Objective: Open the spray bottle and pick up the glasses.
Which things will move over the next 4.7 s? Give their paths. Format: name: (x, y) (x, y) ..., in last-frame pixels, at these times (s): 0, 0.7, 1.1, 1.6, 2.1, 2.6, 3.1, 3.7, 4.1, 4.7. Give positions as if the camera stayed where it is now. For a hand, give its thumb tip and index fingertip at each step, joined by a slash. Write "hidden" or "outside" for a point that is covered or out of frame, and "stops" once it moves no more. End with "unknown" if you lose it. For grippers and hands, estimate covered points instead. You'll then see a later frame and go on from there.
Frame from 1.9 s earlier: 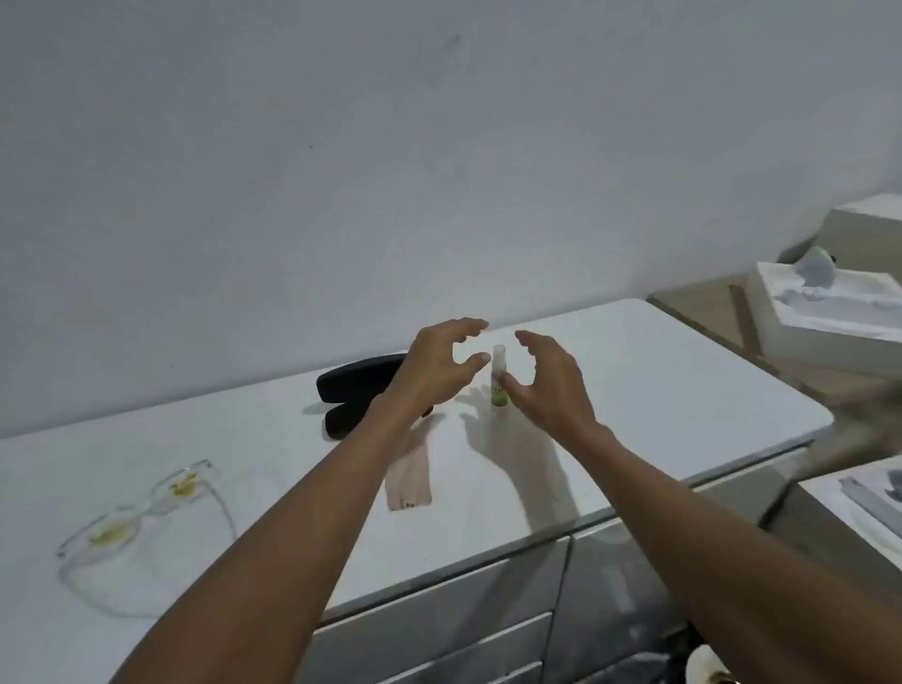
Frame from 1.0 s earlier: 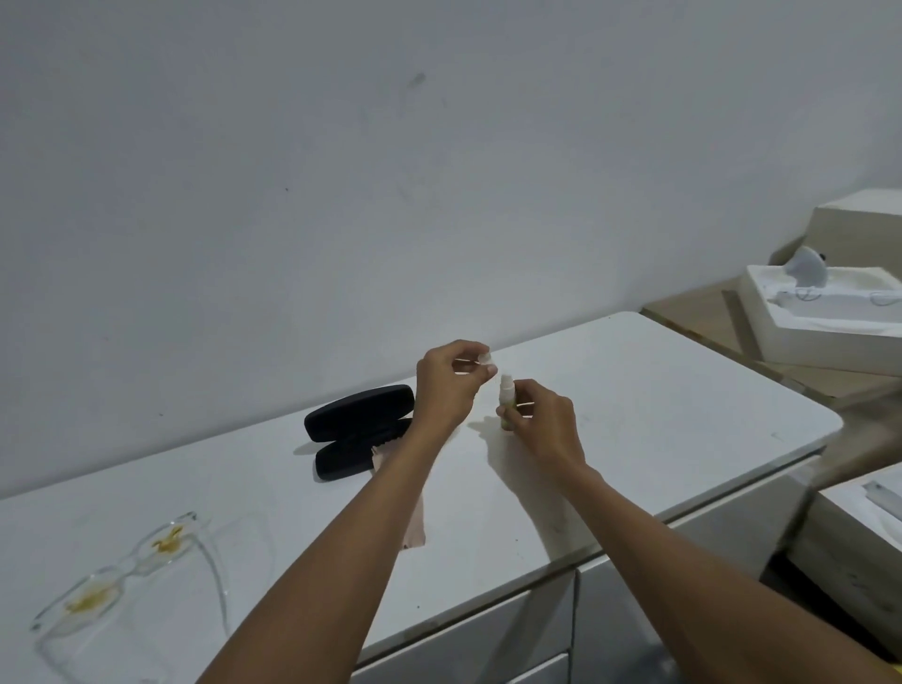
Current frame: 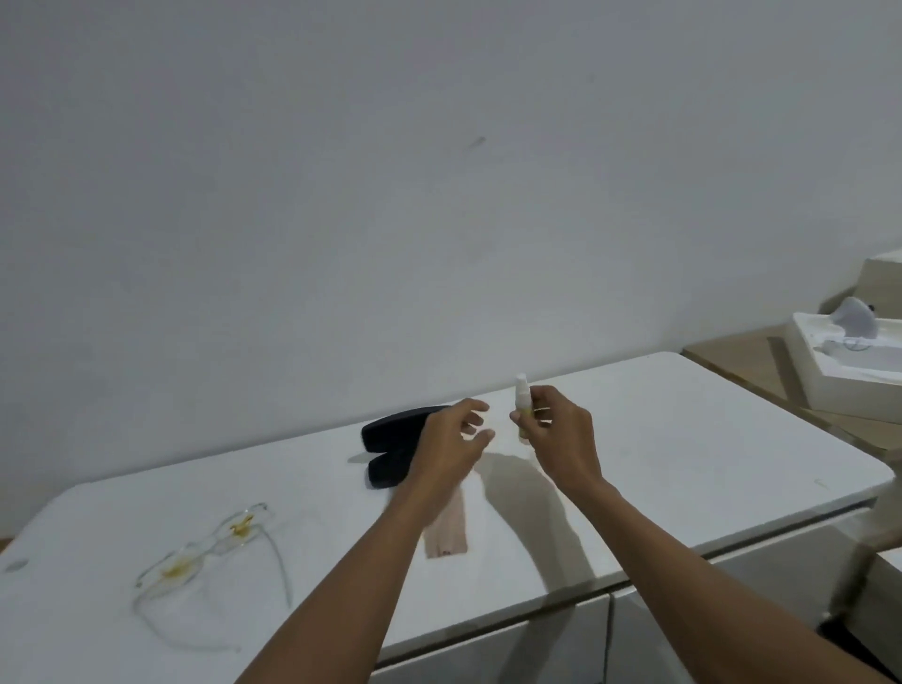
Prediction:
small spray bottle with green label: (523, 403) (311, 463) (286, 493) (290, 490) (329, 470) (327, 497) (268, 508) (250, 502) (252, 504) (217, 511)
clear-framed glasses: (209, 547) (209, 547) (207, 549) (234, 530) (227, 528) (216, 502) (208, 489) stops
left hand: (492, 434)/(491, 413) (100, 612)/(145, 563) (142, 618)/(147, 574) (169, 570)/(170, 545) (173, 556)/(176, 540) (146, 536)/(145, 527) (135, 516)/(132, 508) (129, 515)/(124, 509) stops
right hand: (516, 407)/(519, 406) (307, 465)/(307, 408) (280, 497)/(278, 439) (284, 493)/(285, 438) (327, 475)/(331, 422) (321, 506)/(310, 458) (257, 502)/(243, 466) (240, 491)/(219, 456) (244, 490)/(227, 457) (207, 497)/(189, 465)

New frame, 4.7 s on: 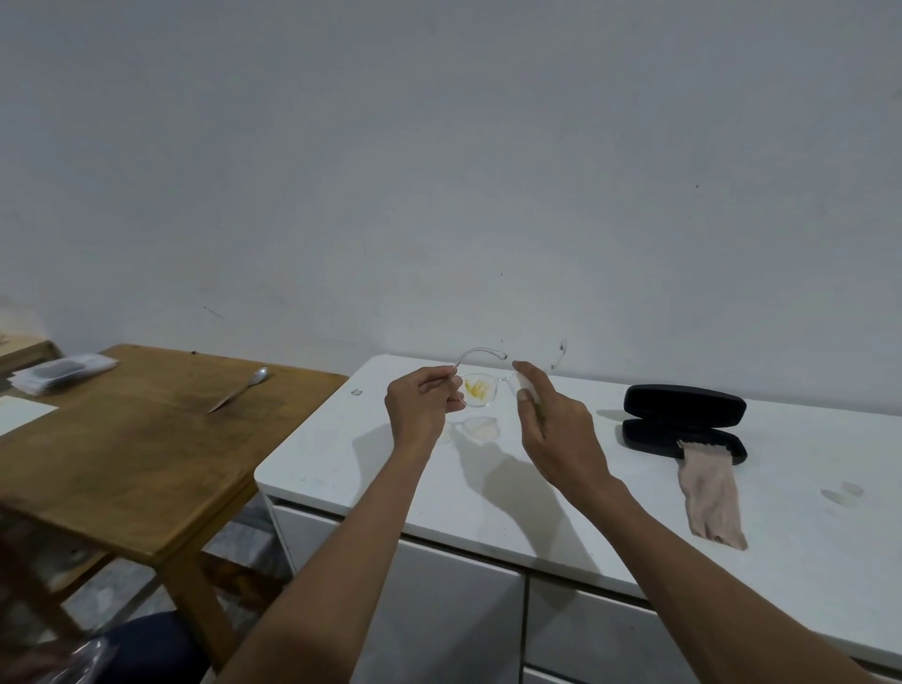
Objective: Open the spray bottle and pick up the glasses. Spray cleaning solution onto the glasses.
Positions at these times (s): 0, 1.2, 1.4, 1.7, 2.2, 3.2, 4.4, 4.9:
small spray bottle with green label: (536, 405) (570, 399) (560, 400) (552, 399) (548, 398) (512, 400) (845, 426) outside
clear-framed glasses: (503, 384) (481, 367) (488, 364) (490, 360) (495, 359) (504, 353) (672, 385) (789, 422)
left hand: (458, 382)/(454, 375) (434, 376)/(432, 368) (441, 371)/(436, 363) (444, 367)/(438, 357) (447, 364)/(443, 355) (457, 359)/(454, 347) (619, 382)/(614, 375) (731, 410)/(723, 404)
right hand: (527, 392)/(516, 361) (563, 385)/(558, 360) (561, 390)/(555, 359) (548, 394)/(543, 353) (538, 394)/(538, 355) (500, 391)/(498, 355) (819, 420)/(846, 394) outside

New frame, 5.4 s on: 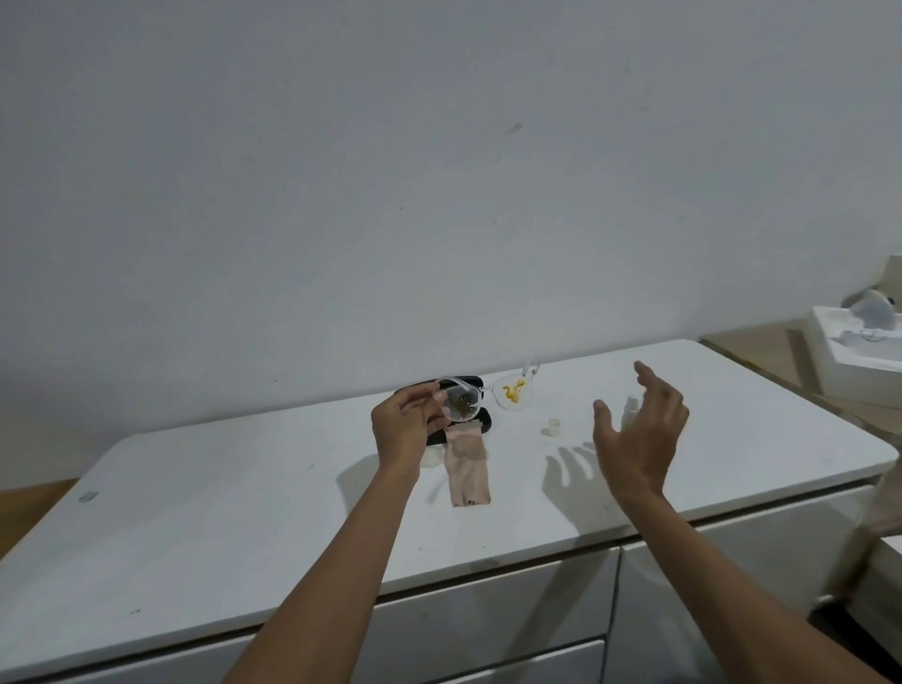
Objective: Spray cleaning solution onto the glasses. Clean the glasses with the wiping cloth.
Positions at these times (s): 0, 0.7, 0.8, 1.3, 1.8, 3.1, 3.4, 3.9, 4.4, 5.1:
clear-framed glasses: (488, 392) (409, 409) (408, 410) (389, 408) (397, 401) (360, 395) (341, 410) (345, 408) (365, 391) (344, 396)
beige wiping cloth: (467, 467) (461, 462) (460, 459) (453, 429) (418, 402) (382, 391) (375, 429) (380, 424) (389, 391) (377, 395)
left hand: (443, 398)/(439, 393) (367, 420)/(363, 417) (367, 421)/(363, 418) (348, 422)/(343, 418) (350, 412)/(347, 408) (313, 410)/(311, 400) (289, 423)/(288, 412) (295, 423)/(291, 414) (320, 410)/(319, 401) (292, 415)/(288, 410)
right hand: (603, 407)/(638, 370) (462, 475)/(456, 480) (460, 473)/(453, 473) (459, 447)/(452, 450) (430, 386)/(430, 376) (378, 383)/(383, 374) (374, 417)/(366, 422) (383, 408)/(373, 405) (391, 367)/(399, 366) (381, 377)/(382, 381)

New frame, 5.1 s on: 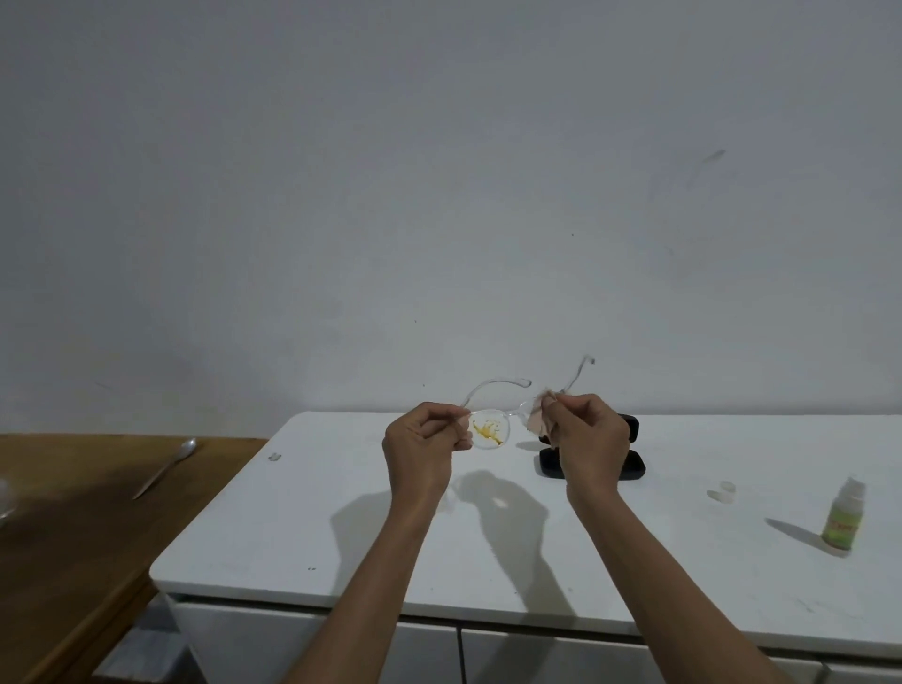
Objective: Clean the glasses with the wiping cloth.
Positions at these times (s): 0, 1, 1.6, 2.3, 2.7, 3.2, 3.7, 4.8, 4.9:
clear-framed glasses: (514, 415) (509, 422) (514, 408) (485, 432) (514, 412) (484, 427) (470, 415) stops
beige wiping cloth: (540, 419) (547, 440) (531, 408) (520, 452) (533, 409) (515, 448) (496, 450) (452, 463) (457, 464)
left hand: (463, 424)/(463, 418) (458, 427)/(458, 422) (466, 415)/(469, 413) (432, 436)/(431, 431) (464, 424)/(466, 424) (431, 427)/(431, 427) (420, 431)/(422, 431) (427, 441)/(426, 436) (425, 441)/(424, 437)
right hand: (547, 402)/(550, 406) (542, 424)/(554, 432) (529, 396)/(535, 397) (518, 441)/(523, 458) (536, 395)/(538, 387) (509, 436)/(507, 437) (501, 434)/(499, 427) (446, 447)/(438, 441) (454, 452)/(443, 454)

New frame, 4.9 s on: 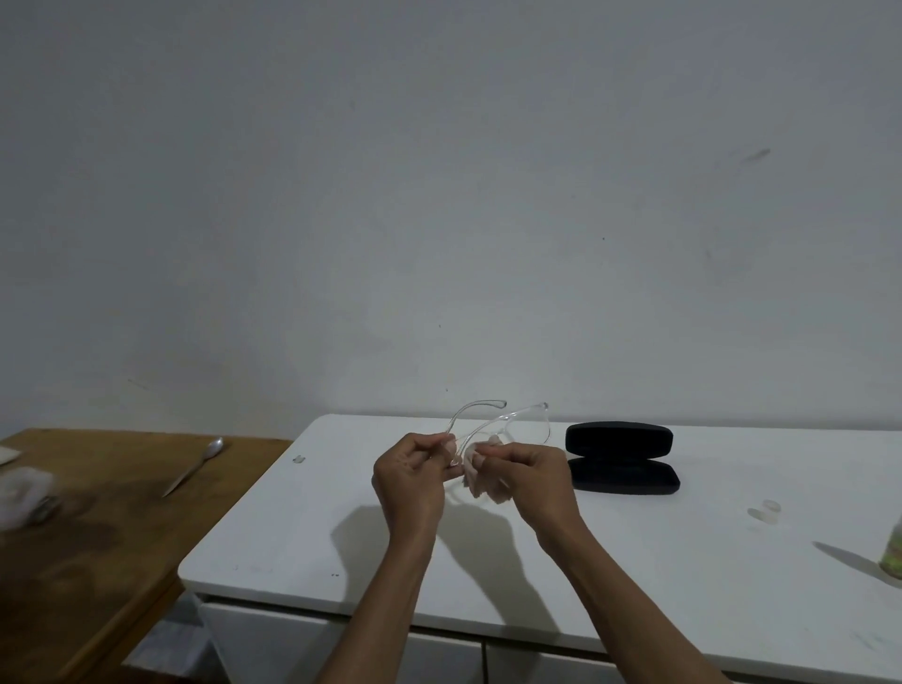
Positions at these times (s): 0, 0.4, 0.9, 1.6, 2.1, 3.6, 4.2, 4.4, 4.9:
clear-framed glasses: (502, 426) (520, 415) (507, 426) (513, 410) (514, 421) (426, 449) (424, 473) (423, 471) (414, 476)
beige wiping cloth: (485, 474) (493, 441) (484, 468) (491, 442) (501, 459) (522, 482) (522, 487) (519, 486) (549, 456)
left hand: (452, 450)/(450, 445) (474, 442)/(474, 441) (456, 443)/(452, 436) (477, 442)/(477, 440) (472, 448)/(470, 447) (378, 474)/(382, 473) (373, 492)/(384, 486) (376, 492)/(388, 476) (539, 480)/(522, 440)
right hand: (481, 461)/(471, 463) (498, 434)/(496, 423) (482, 456)/(477, 467) (486, 432)/(481, 427) (502, 446)/(498, 454) (524, 464)/(515, 464) (520, 469)/(511, 475) (518, 470)/(509, 475) (559, 453)/(540, 452)

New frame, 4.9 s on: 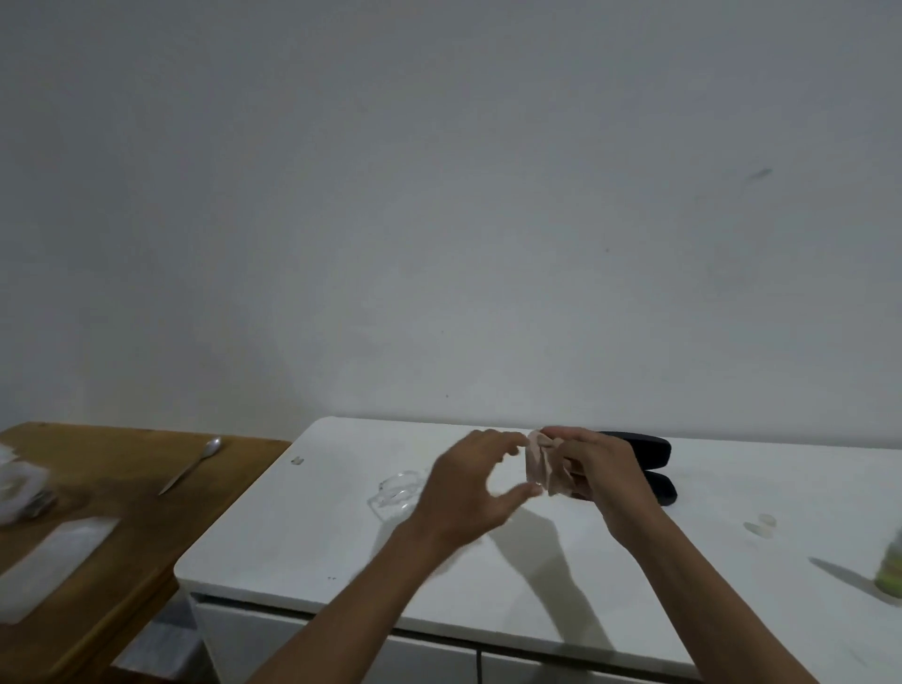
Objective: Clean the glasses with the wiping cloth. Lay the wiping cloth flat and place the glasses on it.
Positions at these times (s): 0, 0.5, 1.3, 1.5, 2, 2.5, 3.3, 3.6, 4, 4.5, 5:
beige wiping cloth: (550, 464) (630, 469) (621, 448) (636, 454) (636, 487) (631, 563) (626, 584) (626, 580) stops
left hand: (539, 488)/(523, 448) (606, 440)/(609, 450) (605, 419)/(570, 420) (601, 432)/(587, 421) (594, 435)/(594, 433) (578, 590)/(596, 589) (593, 517)/(579, 519) (569, 512)/(579, 512) (567, 509)/(573, 493) (615, 561)/(598, 522) (468, 504)/(484, 489)
right hand: (560, 461)/(541, 459) (631, 446)/(624, 438) (673, 409)/(683, 422) (683, 409)/(696, 422) (698, 440)/(695, 440) (716, 600)/(702, 599) (637, 530)/(632, 525) (658, 523)/(651, 520) (656, 512)/(666, 504) (643, 567)/(638, 523) (539, 504)/(538, 487)

